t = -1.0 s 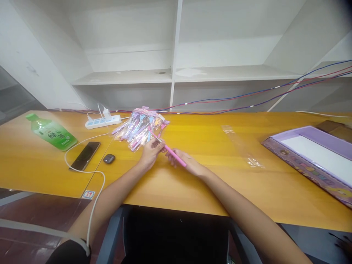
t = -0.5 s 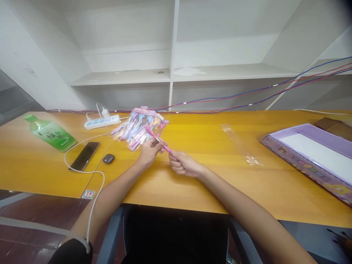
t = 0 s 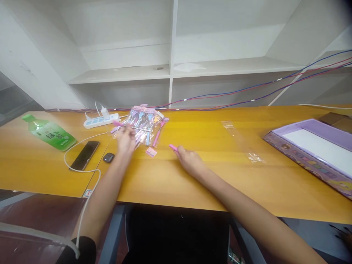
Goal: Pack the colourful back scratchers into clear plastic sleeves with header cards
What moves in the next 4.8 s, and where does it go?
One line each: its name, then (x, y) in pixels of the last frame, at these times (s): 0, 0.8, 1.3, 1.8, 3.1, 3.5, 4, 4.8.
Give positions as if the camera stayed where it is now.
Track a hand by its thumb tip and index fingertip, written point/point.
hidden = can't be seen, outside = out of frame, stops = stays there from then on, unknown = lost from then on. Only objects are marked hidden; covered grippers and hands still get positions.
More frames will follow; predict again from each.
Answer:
pink back scratcher with metal shaft: (133, 128) (168, 142) (222, 133) (222, 137) stops
pink handle grip: (174, 149) (159, 134) (192, 138) (227, 142) stops
pink back scratcher with metal shaft: (160, 131) (160, 131) (160, 131) (161, 132) (162, 173) (163, 176) (160, 175) (159, 175)
pink handle grip: (156, 140) (156, 140) (156, 140) (154, 141) (153, 193) (154, 195) (149, 195) (149, 196)
clear plastic sleeve: (159, 134) (159, 134) (159, 134) (160, 134) (158, 181) (158, 183) (155, 181) (154, 182)
pink header card: (166, 120) (166, 120) (166, 120) (171, 123) (170, 147) (173, 150) stops
left hand: (136, 125)/(133, 130) (168, 145)/(168, 142) (155, 142)/(156, 140) (153, 144)/(155, 139) (173, 153)/(174, 151) (174, 158)/(175, 157) (172, 156)/(174, 142) (170, 157)/(174, 141)
right hand: (174, 152)/(177, 155) (174, 151)/(173, 149) (225, 137)/(227, 137) (198, 135)/(198, 133) (175, 150)/(173, 148) (176, 152)/(177, 154) (181, 145)/(180, 145) (178, 148)/(178, 147)

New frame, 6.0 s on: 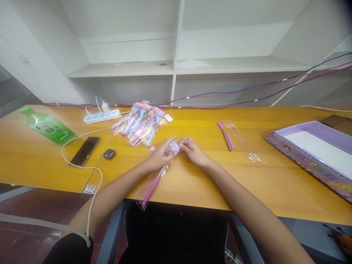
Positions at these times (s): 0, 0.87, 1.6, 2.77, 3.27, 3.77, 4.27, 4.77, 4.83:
pink back scratcher with metal shaft: (161, 172) (159, 173) (159, 174) (158, 178) (159, 185) (158, 184) (174, 155) (194, 136) (194, 136)
pink handle grip: (151, 191) (149, 192) (149, 192) (146, 194) (146, 201) (146, 200) (178, 171) (184, 147) (184, 146)
clear plastic sleeve: (156, 178) (155, 179) (155, 179) (155, 181) (156, 186) (156, 186) (173, 155) (196, 133) (197, 133)
pink header card: (174, 147) (173, 148) (174, 149) (187, 136) (178, 143) (169, 149) (160, 156) stops
left hand: (171, 156)/(176, 138) (171, 156)/(173, 136) (170, 157)/(179, 139) (171, 161)/(184, 150) (174, 169)/(187, 165) (174, 165)/(185, 161) (167, 139)/(163, 125) (178, 156)/(177, 149) (177, 155)/(175, 150)
right hand: (178, 144)/(178, 149) (179, 148)/(180, 144) (180, 145)/(180, 147) (188, 135)/(188, 139) (174, 148)/(170, 145) unknown

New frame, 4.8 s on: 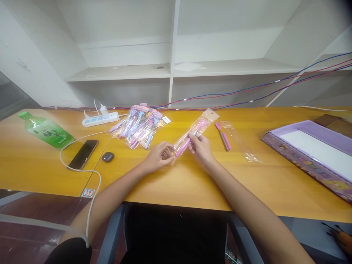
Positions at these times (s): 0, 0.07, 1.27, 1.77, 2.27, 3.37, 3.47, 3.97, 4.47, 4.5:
pink back scratcher with metal shaft: (191, 137) (192, 137) (184, 152) (169, 143) (160, 147) (181, 147) (185, 146) (206, 140) (246, 126) (244, 127)
pink handle grip: (182, 148) (181, 147) (173, 149) (168, 144) (169, 146) (174, 152) (176, 152) (182, 150) (172, 145) (172, 144)
clear plastic sleeve: (193, 134) (194, 135) (249, 131) (249, 138) stops
left hand: (176, 158)/(175, 151) (175, 156)/(173, 152) (166, 147)/(160, 149) (162, 144)/(158, 147) (163, 145)/(160, 147) (175, 156)/(175, 157) (176, 156)/(173, 159) (181, 153)/(178, 160) (170, 146)/(172, 151) (170, 146)/(172, 151)
right hand: (189, 133)/(190, 139) (189, 133)/(191, 139) (254, 112)/(248, 114) unknown

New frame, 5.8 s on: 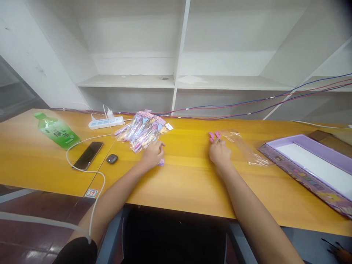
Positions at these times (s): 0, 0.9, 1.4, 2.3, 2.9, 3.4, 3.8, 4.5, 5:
purple back scratcher with metal shaft: hidden (138, 128) (141, 121) (165, 174) (169, 181) (170, 182) (169, 183) (161, 180) (161, 180)
purple handle grip: hidden hidden (137, 132) (156, 194) (159, 201) (161, 202) (161, 203) (148, 197) (149, 196)
clear plastic sleeve: hidden (138, 128) (141, 118) (162, 180) (165, 187) (167, 187) (166, 188) (158, 184) (158, 184)
pink header card: hidden (142, 114) (147, 100) (174, 152) (178, 159) (177, 158) stops
left hand: (160, 149)/(164, 147) (143, 139)/(142, 137) (139, 128)/(137, 129) (175, 154)/(175, 153) (178, 169)/(180, 155) (177, 171)/(176, 146) (178, 170)/(179, 147) (175, 163)/(180, 149) (172, 165)/(179, 147)
right hand: (212, 143)/(215, 139) (201, 145)/(204, 143) (200, 143)/(201, 140) (171, 163)/(175, 173) (178, 162)/(178, 158) (181, 160)/(179, 159) (180, 160)/(181, 162) (186, 154)/(183, 153) (181, 155)/(180, 154)

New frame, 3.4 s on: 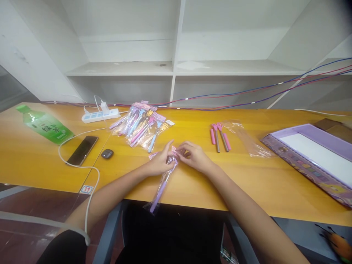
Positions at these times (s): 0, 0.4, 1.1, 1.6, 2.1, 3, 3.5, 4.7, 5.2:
purple back scratcher with metal shaft: (167, 176) (166, 177) (157, 175) (157, 175) (157, 175) (175, 164) (189, 143) (189, 137) (187, 150)
purple handle grip: (157, 197) (157, 198) (144, 193) (145, 191) (146, 191) (181, 183) (181, 156) (176, 142) (171, 146)
clear plastic sleeve: (163, 182) (163, 183) (154, 179) (154, 179) (155, 178) (174, 162) (191, 139) (192, 137) (251, 133)
pink header card: (174, 152) (174, 152) (173, 152) (172, 151) (177, 147) hidden hidden hidden (154, 158)
left hand: (175, 165)/(174, 139) (175, 165)/(176, 140) (172, 157)/(178, 142) (169, 159)/(176, 140) (169, 160)/(179, 139) (171, 147)/(161, 127) (177, 157)/(176, 149) (168, 146)/(166, 147) (164, 144)/(158, 145)
right hand: (178, 154)/(176, 153) (178, 154)/(178, 156) (183, 147)/(181, 146) (178, 149)/(177, 148) (182, 144)/(183, 148) (174, 159)/(172, 162) (187, 138)/(189, 143) (208, 127)/(205, 133) (251, 117)/(249, 124)

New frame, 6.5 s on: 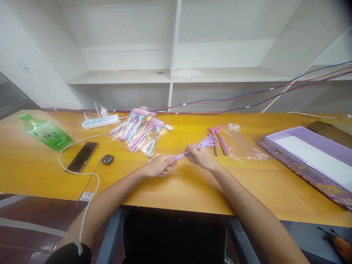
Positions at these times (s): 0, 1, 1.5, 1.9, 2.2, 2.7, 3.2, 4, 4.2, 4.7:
purple back scratcher with metal shaft: (195, 148) (179, 157) (207, 132) (214, 147) stops
purple handle grip: (179, 157) (174, 153) (199, 133) (209, 143) stops
blue back scratcher in clear sleeve: (155, 140) (155, 140) (155, 140) (155, 140) (152, 138) (170, 141) (157, 176) (152, 179) stops
pink header card: (158, 122) (158, 122) (158, 122) (158, 122) (160, 128) (186, 128) (177, 149) (173, 153) (175, 154) (176, 155)
left hand: (176, 158)/(170, 166) (171, 149)/(171, 150) (152, 149)/(151, 144) (145, 148)/(148, 143) (148, 147)/(146, 141) (157, 153)/(159, 149) (174, 156)/(169, 152) (175, 160)/(176, 158) (176, 162)/(178, 159) (171, 161)/(181, 148)
right hand: (182, 146)/(192, 157) (171, 155)/(170, 151) (204, 138)/(206, 130) (187, 142)/(187, 138) (186, 145)/(185, 142) (188, 139)/(185, 136) (175, 151)/(170, 152) (175, 155)/(174, 153) (177, 155)/(177, 155) (185, 150)/(182, 151)

